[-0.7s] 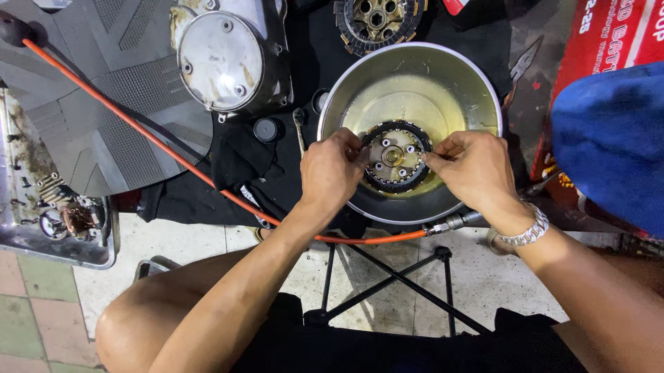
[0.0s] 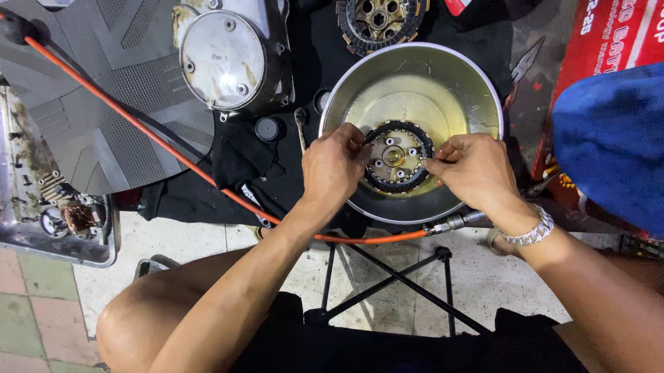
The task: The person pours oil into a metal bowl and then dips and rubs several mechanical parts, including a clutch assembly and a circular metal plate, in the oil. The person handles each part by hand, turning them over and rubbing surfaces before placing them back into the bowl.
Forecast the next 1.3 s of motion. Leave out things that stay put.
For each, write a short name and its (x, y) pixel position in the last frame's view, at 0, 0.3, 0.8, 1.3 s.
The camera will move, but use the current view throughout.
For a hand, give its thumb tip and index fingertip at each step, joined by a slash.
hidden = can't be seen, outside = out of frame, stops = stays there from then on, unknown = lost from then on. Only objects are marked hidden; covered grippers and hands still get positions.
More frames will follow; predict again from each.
right hand: (428, 166)/(441, 160) (424, 163)/(439, 162) (428, 138)/(433, 138) (419, 137)/(428, 119)

